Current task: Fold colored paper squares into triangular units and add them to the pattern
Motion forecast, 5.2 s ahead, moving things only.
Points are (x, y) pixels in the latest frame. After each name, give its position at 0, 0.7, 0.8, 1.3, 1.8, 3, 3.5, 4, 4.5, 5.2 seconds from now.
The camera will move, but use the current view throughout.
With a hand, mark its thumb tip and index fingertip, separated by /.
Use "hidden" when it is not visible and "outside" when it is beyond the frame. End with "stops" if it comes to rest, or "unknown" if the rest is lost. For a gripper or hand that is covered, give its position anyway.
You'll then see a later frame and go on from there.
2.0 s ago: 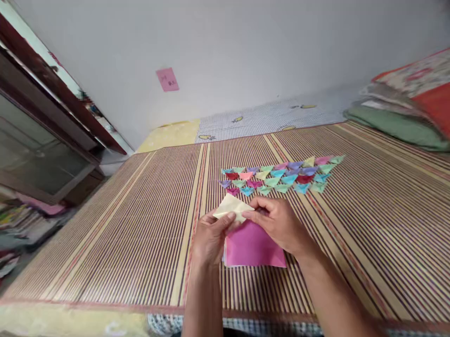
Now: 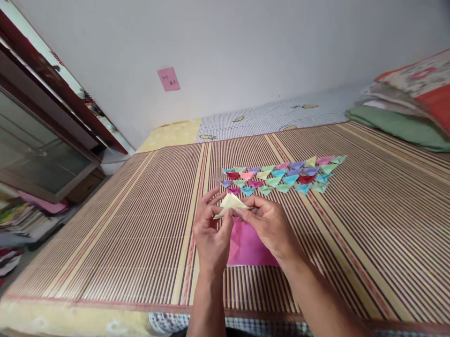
pale yellow origami paper: (231, 203) (234, 199) (234, 199) (232, 202) (233, 202) (234, 208) (234, 210) (228, 209) (234, 215) (235, 206)
left hand: (232, 208)/(232, 218) (226, 205)/(224, 208) (228, 205)/(225, 207) (227, 206)/(226, 210) (230, 205)/(225, 211) (232, 206)/(227, 207) (230, 206)/(228, 208) (220, 203)/(218, 206) (229, 207)/(227, 211) (235, 208)/(228, 202)
right hand: (233, 209)/(238, 214) (239, 203)/(243, 212) (240, 203)/(243, 212) (238, 204)/(240, 214) (240, 204)/(242, 215) (237, 209)/(243, 220) (235, 210)/(243, 221) (237, 207)/(241, 203) (234, 213)/(234, 215) (241, 203)/(244, 213)

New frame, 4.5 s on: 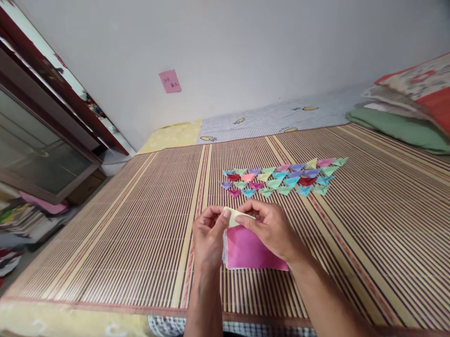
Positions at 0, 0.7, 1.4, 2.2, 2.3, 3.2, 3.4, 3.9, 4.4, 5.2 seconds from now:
pale yellow origami paper: (235, 217) (237, 208) (238, 209) (235, 216) (235, 217) (235, 222) (239, 223) (241, 221) (239, 216) (233, 211)
left hand: (230, 209)/(228, 213) (237, 210)/(229, 204) (234, 209)/(233, 205) (228, 210)/(236, 208) (229, 211)/(236, 209) (234, 214)/(233, 218) (235, 214)/(236, 219) (236, 213)/(235, 219) (234, 212)/(233, 213) (230, 211)/(228, 209)
right hand: (235, 215)/(236, 217) (242, 205)/(245, 215) (242, 205)/(247, 214) (234, 212)/(239, 220) (234, 212)/(239, 220) (239, 207)/(249, 221) (244, 203)/(255, 222) (243, 206)/(253, 226) (243, 205)/(252, 226) (239, 215)/(236, 219)

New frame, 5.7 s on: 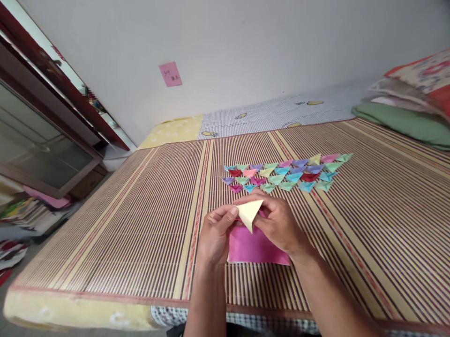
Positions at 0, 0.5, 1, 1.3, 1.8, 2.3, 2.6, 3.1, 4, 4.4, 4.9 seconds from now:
pale yellow origami paper: (249, 212) (247, 216) (240, 215) (233, 210) (235, 213) (232, 213) (230, 213) (233, 206) (240, 218) (246, 216) (245, 218)
left hand: (241, 207)/(243, 211) (240, 204)/(243, 209) (240, 207)/(239, 200) (232, 205)/(225, 196) (231, 202)/(228, 200) (230, 203)/(227, 208) (227, 203)/(224, 208) (235, 206)/(231, 206) (240, 207)/(239, 224) (240, 212)/(239, 211) (245, 222)/(245, 211)
right hand: (242, 212)/(235, 209) (242, 209)/(236, 210) (242, 209)/(226, 204) (245, 210)/(226, 205) (241, 204)/(242, 213) (233, 212)/(241, 227) (232, 216)/(241, 228) (240, 211)/(247, 221) (238, 207)/(238, 213) (244, 201)/(245, 208) (240, 201)/(242, 210)

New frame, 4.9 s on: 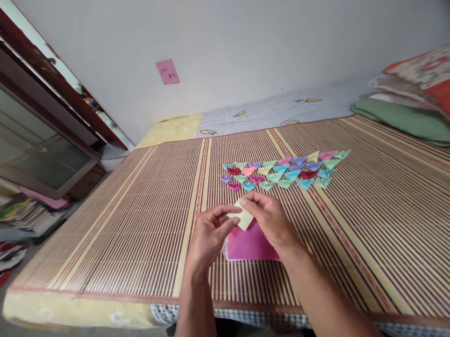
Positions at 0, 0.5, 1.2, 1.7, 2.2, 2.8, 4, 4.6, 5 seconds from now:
pale yellow origami paper: (243, 215) (231, 207) (231, 212) (234, 215) (236, 215) (236, 215) (234, 213) (235, 216) (235, 208)
left hand: (243, 220)/(243, 209) (227, 215)/(226, 200) (224, 206)/(229, 207) (231, 207)/(230, 214) (232, 208)/(231, 206) (232, 207)/(232, 208) (230, 206)/(228, 205) (229, 206)/(229, 209) (226, 204)/(223, 208)
right hand: (238, 199)/(240, 208) (239, 208)/(233, 203) (232, 205)/(232, 205) (232, 204)/(234, 211) (234, 203)/(235, 209) (236, 203)/(238, 207) (235, 207)/(235, 213) (238, 201)/(241, 214) (227, 215)/(229, 215)

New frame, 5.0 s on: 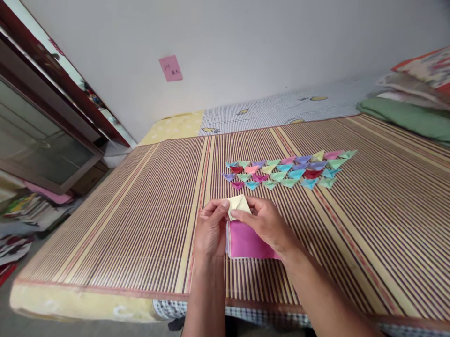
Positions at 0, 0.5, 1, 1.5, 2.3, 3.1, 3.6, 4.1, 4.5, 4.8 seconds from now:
pale yellow origami paper: (239, 206) (241, 199) (234, 195) (239, 194) (235, 200) stops
left hand: (231, 201)/(227, 206) (240, 207)/(234, 207) (239, 203)/(233, 209) (243, 202)/(239, 209) (235, 203)/(233, 203) (233, 208)/(233, 205) (235, 208)/(239, 212) (235, 207)/(239, 209) (237, 203)/(236, 208) (236, 203)/(234, 209)
right hand: (230, 213)/(233, 213) (240, 201)/(243, 206) (241, 200)/(242, 208) (239, 199)/(246, 207) (240, 203)/(237, 202) (242, 206)/(238, 205) (240, 202)/(239, 207) (243, 198)/(245, 209) stops

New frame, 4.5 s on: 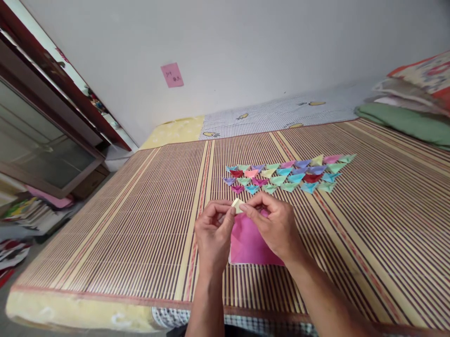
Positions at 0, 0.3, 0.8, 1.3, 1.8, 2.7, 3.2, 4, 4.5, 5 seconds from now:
pale yellow origami paper: (237, 206) (237, 207) (240, 211) (243, 209) (242, 212) (234, 209) (236, 219) (232, 207) (231, 211) (235, 209)
left hand: (237, 208)/(236, 213) (236, 208)/(234, 214) (238, 211)/(236, 215) (246, 211)/(245, 213) (238, 208)/(238, 216) (234, 207)/(232, 215) (234, 207)/(234, 212) (229, 206)/(227, 210) (228, 205)/(228, 210) (230, 206)/(230, 211)
right hand: (241, 204)/(246, 213) (240, 205)/(247, 215) (240, 206)/(242, 203) (246, 201)/(247, 208) (248, 197)/(242, 208) (237, 210)/(239, 218) (240, 208)/(242, 220) (232, 220)/(243, 231) (237, 213)/(237, 218) (238, 211)/(237, 216)

